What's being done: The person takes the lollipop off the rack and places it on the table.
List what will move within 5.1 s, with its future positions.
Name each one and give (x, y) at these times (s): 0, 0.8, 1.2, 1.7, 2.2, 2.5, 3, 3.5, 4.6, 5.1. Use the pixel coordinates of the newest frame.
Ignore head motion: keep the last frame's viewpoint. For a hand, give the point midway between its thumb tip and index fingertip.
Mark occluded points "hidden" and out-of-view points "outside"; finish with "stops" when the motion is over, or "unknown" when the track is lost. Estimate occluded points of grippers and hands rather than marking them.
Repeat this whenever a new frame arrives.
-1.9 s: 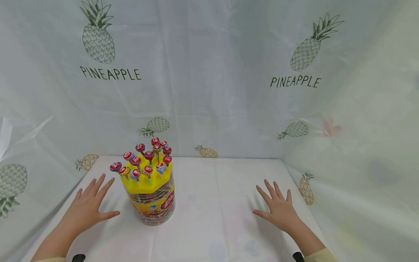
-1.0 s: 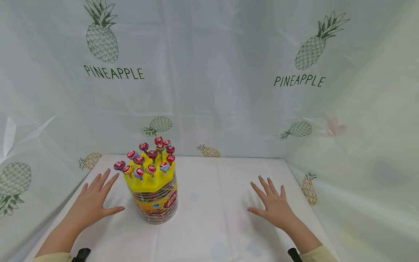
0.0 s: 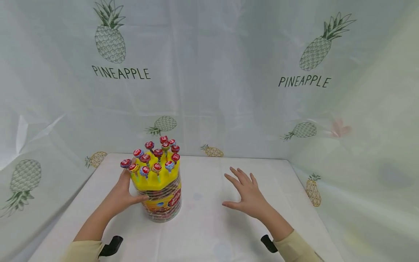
blue lollipop with green stick: (172, 143) (172, 143) (172, 143) (176, 143) (182, 143) (192, 139) (204, 164) (202, 185) (199, 193) (198, 194)
left hand: (140, 179) (142, 171) (143, 172) (146, 173) (152, 173) stops
right hand: (225, 191) (201, 172) (186, 154) (175, 152) (180, 149) (190, 143) (202, 167) (202, 186) (196, 196) (196, 196)

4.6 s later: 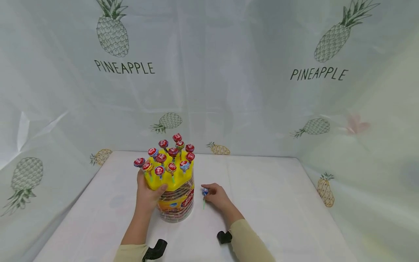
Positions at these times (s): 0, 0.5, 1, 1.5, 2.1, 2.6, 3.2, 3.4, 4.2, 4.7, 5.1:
dark red lollipop: (190, 148) (190, 148) (190, 148) (190, 148) (190, 148) (186, 153) (201, 151) (206, 157) (210, 181) (213, 190) (212, 192)
right hand: (203, 195) (202, 195) (204, 192) (204, 169) (193, 159) (190, 156) (204, 155) (208, 158) (211, 182) (213, 192) (212, 195)

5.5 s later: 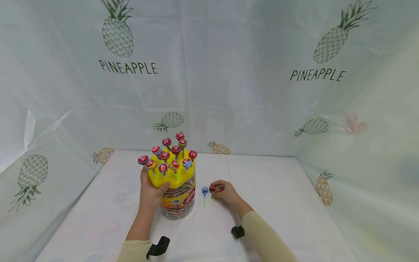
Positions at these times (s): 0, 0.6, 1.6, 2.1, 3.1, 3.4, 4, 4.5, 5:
red lollipop with yellow stick: (192, 154) (192, 154) (192, 154) (192, 154) (196, 150) (204, 153) (211, 167) (216, 180) (219, 189)
right hand: (212, 193) (212, 194) (210, 177) (201, 165) (196, 160) (204, 160) (212, 172) (217, 184) (220, 192)

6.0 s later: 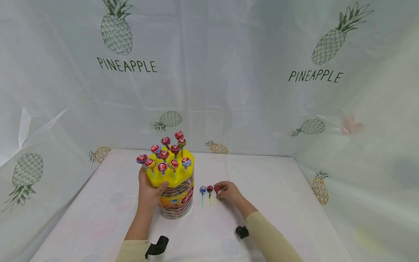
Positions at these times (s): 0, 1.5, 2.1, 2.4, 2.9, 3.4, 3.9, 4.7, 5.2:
light blue lollipop with yellow stick: (186, 162) (186, 162) (186, 162) (185, 163) (188, 159) (203, 163) (213, 172) (225, 183) (225, 188)
right hand: (216, 195) (203, 170) (190, 169) (186, 167) (188, 162) (204, 164) (214, 173) (226, 185) (226, 189)

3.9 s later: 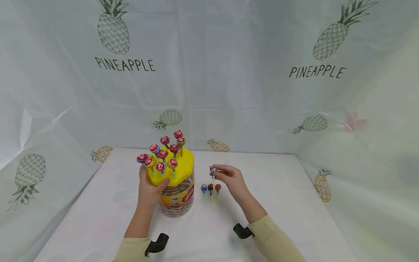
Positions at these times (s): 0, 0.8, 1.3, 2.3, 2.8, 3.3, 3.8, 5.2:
light blue lollipop with yellow stick: (213, 171) (226, 182) (226, 187) stops
right hand: (214, 171) (227, 184) (226, 188) (225, 188) (224, 188) (214, 166) (192, 153) (182, 143)

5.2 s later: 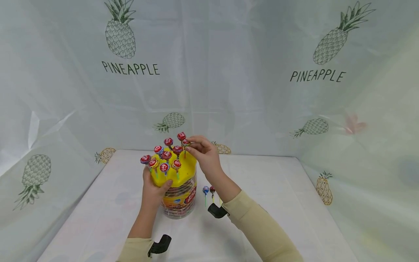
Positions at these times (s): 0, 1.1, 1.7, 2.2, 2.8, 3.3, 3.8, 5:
green lollipop with orange stick: (186, 143) (221, 165) (234, 179) (237, 187) stops
right hand: (186, 144) (223, 164) (235, 180) (238, 189) (236, 191) (236, 191) (236, 190) (200, 150)

